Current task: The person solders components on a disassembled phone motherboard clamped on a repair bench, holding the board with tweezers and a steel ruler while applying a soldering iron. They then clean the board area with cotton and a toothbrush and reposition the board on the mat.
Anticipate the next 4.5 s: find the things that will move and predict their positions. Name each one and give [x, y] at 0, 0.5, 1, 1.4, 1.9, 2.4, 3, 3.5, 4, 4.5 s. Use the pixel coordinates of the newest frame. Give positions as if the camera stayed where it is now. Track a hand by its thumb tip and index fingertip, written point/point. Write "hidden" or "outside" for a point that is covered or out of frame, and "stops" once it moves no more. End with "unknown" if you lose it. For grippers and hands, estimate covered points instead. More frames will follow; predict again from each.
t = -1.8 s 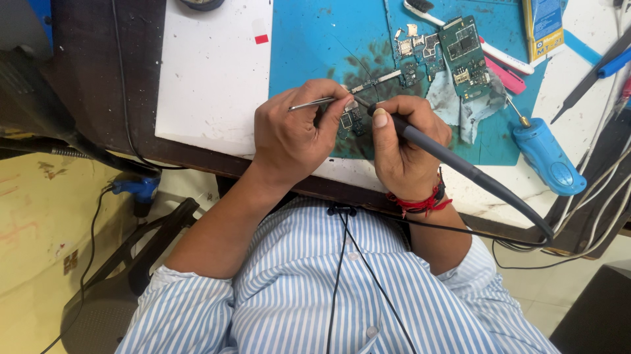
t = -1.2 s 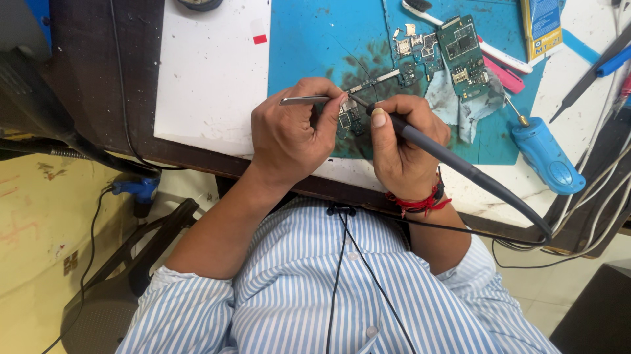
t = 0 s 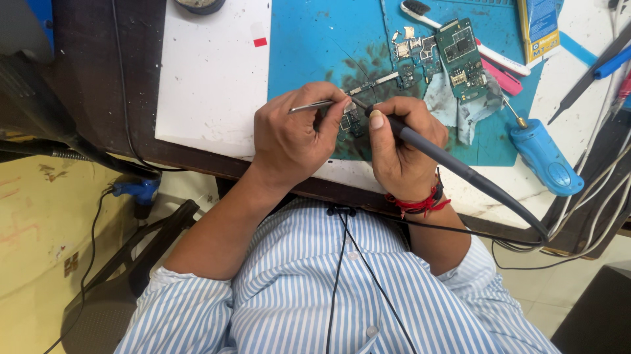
flat steel tweezers: [315, 104] [299, 88] stops
left hand: [346, 99]/[336, 97] [334, 91]/[325, 92] stops

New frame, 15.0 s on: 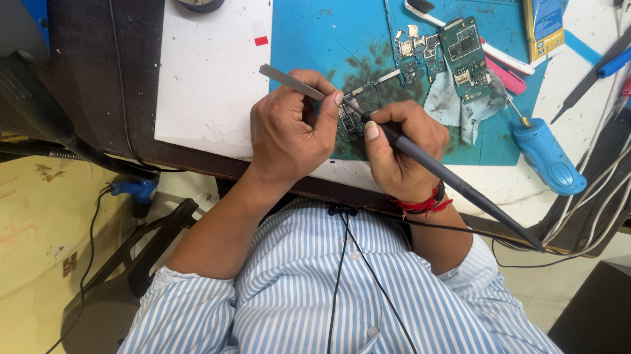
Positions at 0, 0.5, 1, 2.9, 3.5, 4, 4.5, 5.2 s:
flat steel tweezers: [300, 86] [300, 84] [299, 85] [202, 188] [251, 197] [307, 153] [471, 119] [412, 117]
left hand: [339, 92]/[327, 93] [339, 91]/[327, 93] [337, 91]/[327, 93] [250, 172]/[239, 165] [296, 198]/[283, 184] [332, 172]/[332, 155] [355, 134]/[344, 116] [355, 144]/[336, 108]

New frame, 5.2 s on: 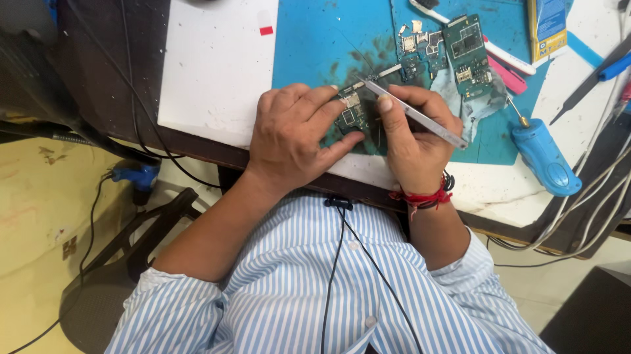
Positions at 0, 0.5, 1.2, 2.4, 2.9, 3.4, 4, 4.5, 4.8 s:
flat steel tweezers: [414, 114] [410, 118] [406, 119] outside [520, 51] stops
phone motherboard with narrow strip: [366, 83] [367, 83] [367, 82] [370, 77] [368, 69] [363, 59] [350, 58] [356, 73] [355, 74]
white toothbrush with black bristles: [483, 42] [483, 42] [483, 42] [483, 42] hidden hidden hidden hidden [384, 20]
blue motherboard with silver shields: [420, 42] [420, 42] [420, 42] [420, 42] [420, 42] [420, 42] [424, 5] [443, 10] [438, 20]
left hand: [357, 140]/[340, 102] [358, 138]/[342, 103] [358, 136]/[341, 103] [359, 127]/[347, 89] [356, 114]/[338, 68] [350, 100]/[337, 58] [332, 96]/[334, 57] [328, 98]/[337, 62] [335, 92]/[319, 50]
right hand: [384, 101]/[392, 90] [378, 109]/[391, 99] [376, 107]/[389, 98] [541, 57]/[564, 42] unknown

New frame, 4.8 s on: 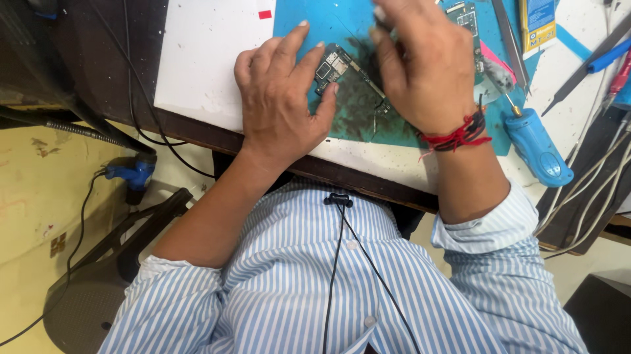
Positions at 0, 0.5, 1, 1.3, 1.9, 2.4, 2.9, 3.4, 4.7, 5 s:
phone motherboard with narrow strip: [352, 69] [335, 70] [336, 71] [336, 71] [335, 71] [338, 70] [339, 68] [339, 71] [335, 75] [351, 71]
white toothbrush with black bristles: [381, 13] [352, 61] [354, 70] [356, 70] [348, 58] [358, 65] [364, 68] [354, 60] [341, 45] [404, 5]
blue motherboard with silver shields: [432, 16] [424, 32] [424, 32] [424, 32] [424, 32] [424, 32] [424, 32] [424, 32] hidden hidden
left hand: [332, 88]/[317, 46] [336, 87]/[321, 50] [336, 88]/[324, 54] [336, 89]/[323, 56] [336, 90]/[324, 56] [335, 88]/[323, 54] [338, 87]/[325, 53] [338, 90]/[327, 55] [336, 89]/[324, 54] [332, 83]/[323, 46]
right hand: [391, 34]/[385, 13] [354, 69]/[358, 59] [353, 74]/[358, 65] [352, 73]/[355, 62] [351, 67]/[357, 59] [359, 70]/[365, 62] [362, 70]/[367, 61] [355, 67]/[361, 60] [350, 55]/[354, 50] [406, 14]/[414, 9]

